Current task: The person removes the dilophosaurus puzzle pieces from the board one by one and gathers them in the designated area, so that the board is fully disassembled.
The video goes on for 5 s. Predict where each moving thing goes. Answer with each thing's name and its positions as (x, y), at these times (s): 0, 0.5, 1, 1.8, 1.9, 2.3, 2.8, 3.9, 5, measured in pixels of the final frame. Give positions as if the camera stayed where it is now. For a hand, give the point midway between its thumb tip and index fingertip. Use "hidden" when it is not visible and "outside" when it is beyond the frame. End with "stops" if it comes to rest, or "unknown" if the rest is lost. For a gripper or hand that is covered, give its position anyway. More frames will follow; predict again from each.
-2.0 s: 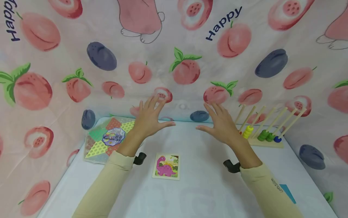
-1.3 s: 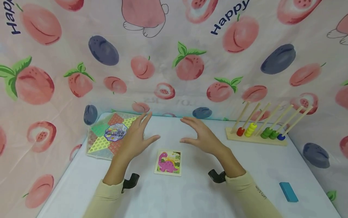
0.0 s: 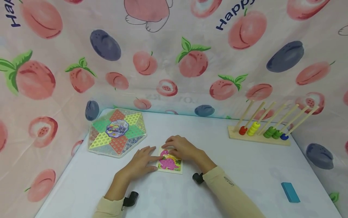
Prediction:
pink dinosaur head puzzle piece: (164, 153) (164, 153) (164, 153) (164, 153) (164, 153) (164, 153) (165, 152) (175, 143) (201, 150)
right hand: (166, 150) (165, 150) (166, 152) (167, 150) (166, 150) (166, 150) (166, 149) (174, 140) (202, 148)

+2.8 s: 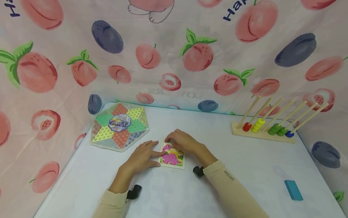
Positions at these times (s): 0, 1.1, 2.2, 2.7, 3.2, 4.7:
pink dinosaur head puzzle piece: (167, 147) (177, 139) (204, 146) (204, 146) (204, 146) hidden
right hand: (169, 145) (177, 136) (204, 145) (204, 146) (204, 146) (175, 143)

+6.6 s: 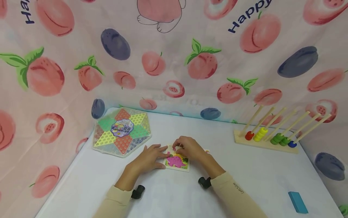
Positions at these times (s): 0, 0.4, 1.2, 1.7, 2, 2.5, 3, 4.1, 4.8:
cream puzzle piece with pink tab: (178, 148) (185, 143) (220, 145) (219, 152) (218, 152) (218, 152) (218, 152) (220, 154) (220, 154)
right hand: (175, 150) (182, 144) (220, 145) (220, 151) (218, 151) (218, 152) (218, 152) (216, 149) (189, 148)

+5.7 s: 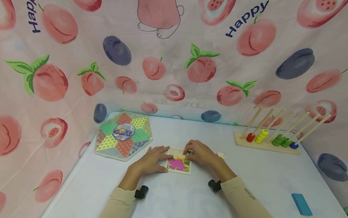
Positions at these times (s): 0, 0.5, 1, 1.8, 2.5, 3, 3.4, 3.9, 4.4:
green foliage corner puzzle piece: (187, 154) (187, 154) (188, 153) (189, 149) (213, 144) (229, 147) (235, 153) (236, 157) (236, 157)
right hand: (185, 158) (185, 157) (185, 157) (188, 151) (211, 144) (229, 148) (234, 155) (235, 158) (236, 159)

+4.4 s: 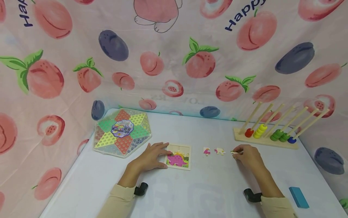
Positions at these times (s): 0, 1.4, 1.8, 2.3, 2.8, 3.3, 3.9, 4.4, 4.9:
pink dinosaur neck puzzle piece: (171, 157) (171, 157) (171, 157) (171, 157) (171, 157) (171, 157) (171, 154) (171, 153) (173, 150)
left hand: (170, 160) (170, 156) (170, 156) (170, 155) stops
right hand: (234, 155) (234, 153) (218, 145) (190, 146) (176, 156) (174, 157) (174, 156) (174, 155) (176, 153)

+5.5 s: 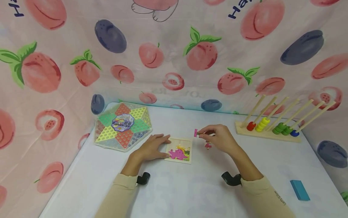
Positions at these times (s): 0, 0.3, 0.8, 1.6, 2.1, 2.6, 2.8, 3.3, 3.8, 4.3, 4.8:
pink dinosaur neck puzzle piece: (197, 133) (204, 141) (205, 157) (205, 157) (205, 158) (206, 157) (206, 157) (207, 157) (207, 157) hidden hidden
right hand: (199, 136) (206, 143) (207, 157) (207, 158) (208, 158) (209, 159) (208, 159) (207, 153) (196, 145) (181, 150) (179, 152)

